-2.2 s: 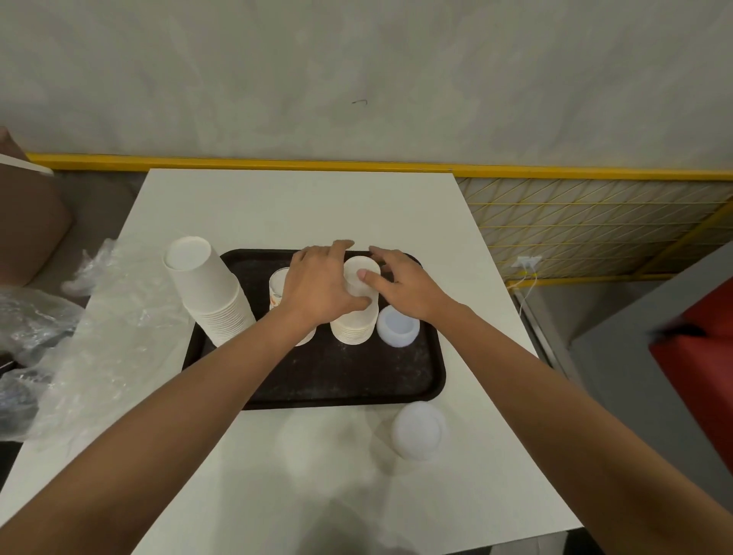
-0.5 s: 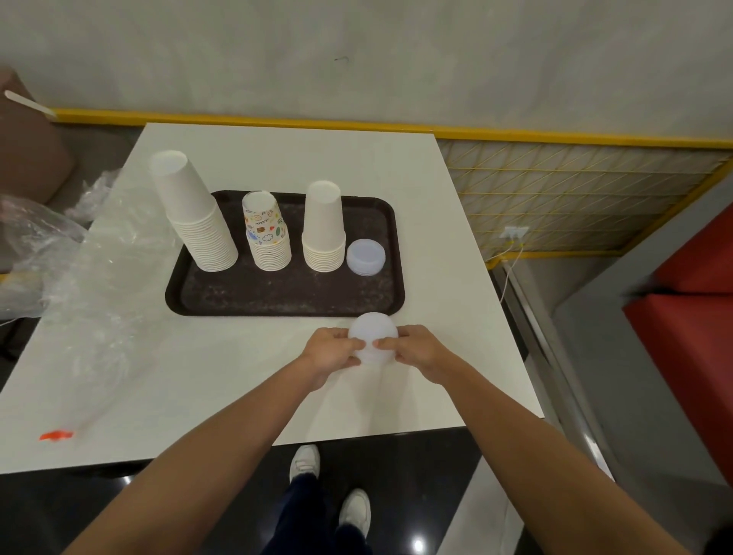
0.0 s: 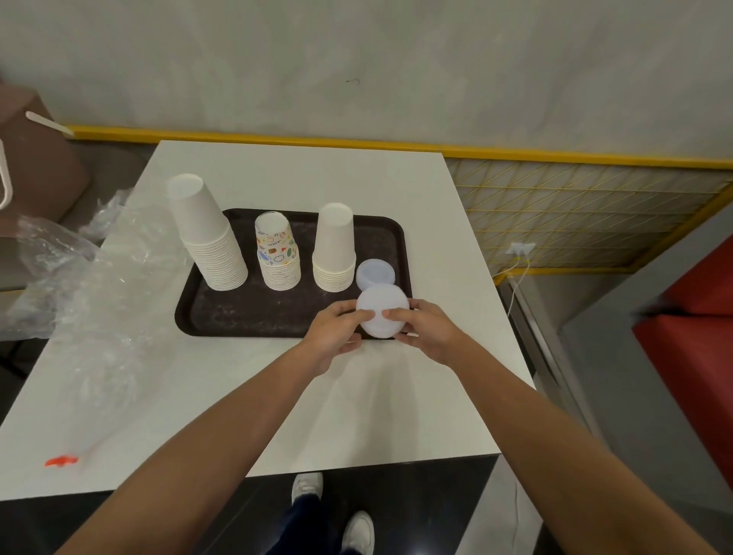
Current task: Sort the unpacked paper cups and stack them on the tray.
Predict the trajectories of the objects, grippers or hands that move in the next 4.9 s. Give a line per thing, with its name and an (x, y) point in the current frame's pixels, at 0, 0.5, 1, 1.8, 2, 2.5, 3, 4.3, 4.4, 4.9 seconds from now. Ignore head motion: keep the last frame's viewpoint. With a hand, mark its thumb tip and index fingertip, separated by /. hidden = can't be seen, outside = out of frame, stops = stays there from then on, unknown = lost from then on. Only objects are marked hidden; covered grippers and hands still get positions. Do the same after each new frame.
stack of translucent plastic lids: (383, 310) (393, 254) (381, 263) (379, 265) (379, 264) (375, 261) (367, 260) stops
left hand: (372, 309)/(366, 302) (362, 283)/(349, 274) (372, 292)/(357, 283) (378, 290)/(372, 285) (373, 290)/(369, 286) (354, 290)/(347, 277) (310, 291)/(295, 272) (233, 265)/(193, 234) (232, 265)/(195, 235) (226, 269)/(187, 252)
right hand: (383, 312)/(392, 304) (392, 253)/(400, 256) (382, 255)/(393, 264) (382, 261)/(390, 262) (382, 253)/(393, 257) (377, 243)/(389, 235) (342, 256)/(353, 244) (254, 267)/(287, 233) (256, 270)/(287, 239) (256, 271)/(288, 242)

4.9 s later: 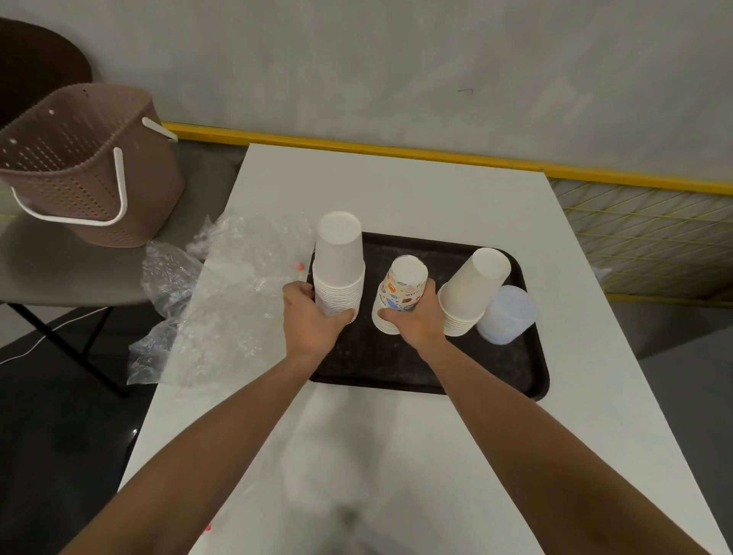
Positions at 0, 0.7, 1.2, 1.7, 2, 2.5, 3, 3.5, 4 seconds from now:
tall stack of white paper cups: (339, 267) (340, 269) (339, 268) (351, 266) (381, 268) (385, 270) (385, 270) (387, 273) (411, 276)
stack of colorful patterned paper cups: (400, 294) (438, 332) (443, 333) (422, 335) (407, 336) (384, 333) (346, 321) (334, 303) (346, 288)
left hand: (352, 309)/(310, 287) (402, 333)/(377, 312) (362, 310)/(298, 279) (375, 301)/(327, 266) (391, 313)/(357, 272) (387, 372)/(374, 326) (367, 348)/(334, 309) (356, 332)/(322, 299) (364, 315)/(335, 285)
right hand: (380, 310)/(411, 278) (414, 349)/(450, 314) (418, 351)/(454, 318) (403, 358)/(431, 319) (388, 363)/(416, 319) (382, 371)/(397, 327) (388, 320)/(416, 289) (366, 309)/(400, 269) (386, 307)/(422, 275)

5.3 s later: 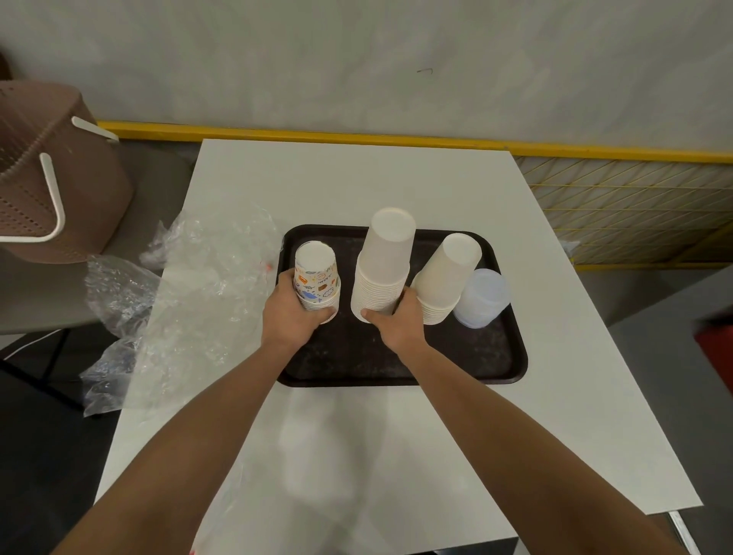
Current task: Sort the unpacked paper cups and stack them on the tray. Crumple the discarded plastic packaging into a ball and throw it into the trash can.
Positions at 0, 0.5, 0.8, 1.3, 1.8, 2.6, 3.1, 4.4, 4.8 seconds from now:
clear plastic bag with orange tie: (197, 400) (197, 400) (197, 400) (197, 400) (197, 400) (197, 400) (197, 400) (296, 381) (299, 379)
left hand: (335, 306)/(301, 273) (335, 304)/(301, 271) (334, 307)/(301, 273) (332, 306)/(298, 274) (332, 307)/(296, 273) (321, 322)/(279, 286) (261, 389)/(234, 350) (278, 461)/(237, 378) (284, 462)/(273, 386)
right hand: (362, 310)/(391, 282) (361, 310)/(388, 284) (356, 305)/(389, 275) (357, 305)/(390, 275) (357, 307)/(391, 280) (364, 332)/(383, 314) (282, 380)/(308, 349) (277, 409)/(274, 420) (282, 381)/(284, 379)

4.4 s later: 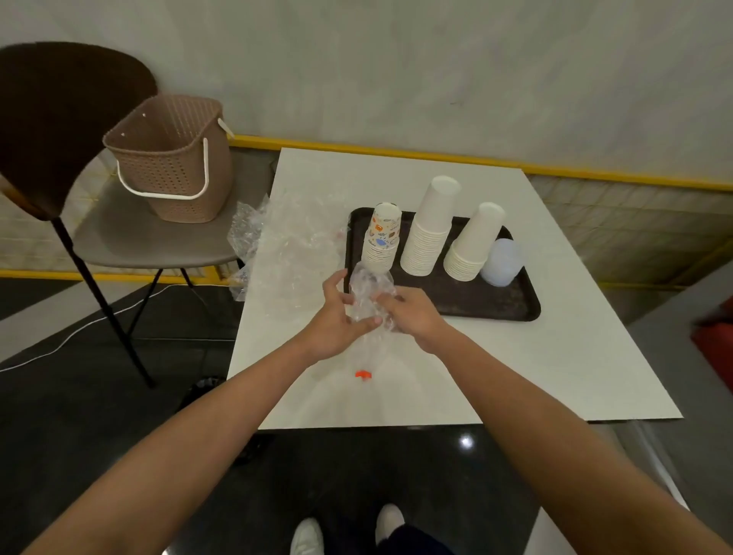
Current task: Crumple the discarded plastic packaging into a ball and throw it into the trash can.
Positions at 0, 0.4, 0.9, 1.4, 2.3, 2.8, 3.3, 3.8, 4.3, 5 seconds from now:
clear plastic bag with orange tie: (371, 300) (377, 292) (336, 271) (265, 299) (171, 379) (216, 413) (222, 418) (204, 420) (176, 425) (176, 425)
left hand: (379, 317)/(350, 270) (387, 311)/(378, 268) (343, 265)/(329, 279) (262, 298)/(246, 299) (149, 379)/(146, 373) (198, 415)/(197, 411) (211, 424)/(213, 412) (171, 418)/(170, 404) (120, 350)/(122, 334) (214, 292)/(208, 258)
right hand: (374, 291)/(371, 301) (381, 269)/(377, 276) (328, 264)/(327, 242) (262, 320)/(263, 298) (153, 386)/(174, 363) (210, 419)/(217, 403) (217, 420)/(227, 403) (176, 415)/(190, 400) (124, 356)/(143, 339) (256, 258)/(273, 238)

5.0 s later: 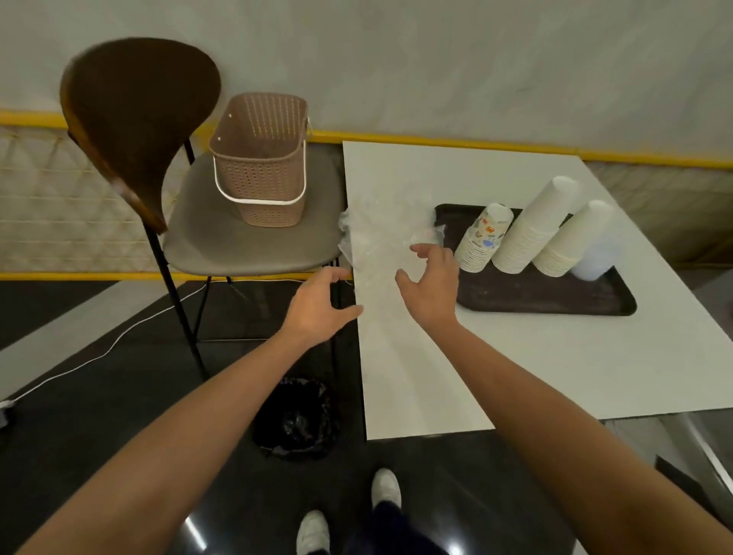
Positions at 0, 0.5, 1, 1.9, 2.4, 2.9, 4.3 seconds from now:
clear crinkled plastic bag: (392, 252) (392, 252) (420, 256) (438, 241) (437, 223) (448, 217) (397, 241)
left hand: (362, 305)/(345, 271) (417, 305)/(388, 270) (448, 288)/(418, 247) (453, 235)/(436, 219) (431, 198)/(427, 205) (456, 239)/(435, 204) (393, 222)/(387, 220)
right hand: (401, 270)/(413, 248) (426, 276)/(429, 269) (452, 240)/(446, 242) (469, 216)/(471, 208) (449, 220)/(453, 206) (478, 199)/(461, 224) (399, 249)/(399, 224)

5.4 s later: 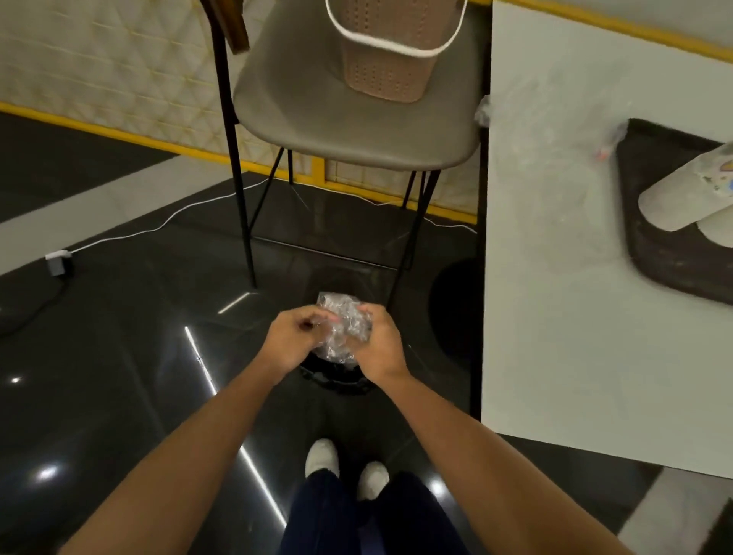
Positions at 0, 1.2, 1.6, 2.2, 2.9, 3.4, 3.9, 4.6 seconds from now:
clear crinkled plastic bag: (341, 327) (344, 353) (341, 344) stops
clear plastic sleeve: (536, 143) (536, 143) (536, 143) (536, 143) (536, 143) (564, 112) (569, 107) (554, 111)
left hand: (330, 328)/(339, 321) (335, 349)/(337, 336) (316, 341)/(321, 322) (380, 240)/(388, 214) (584, 140)/(534, 88) (575, 109)/(561, 123) (620, 35)/(597, 54) (654, 100)/(617, 22)
right hand: (345, 337)/(355, 309) (349, 354)/(350, 339) (341, 350)/(343, 334) (411, 251)/(412, 221) (606, 146)/(653, 119) (554, 188)/(599, 155) (593, 178)/(579, 163) (620, 107)/(588, 119)

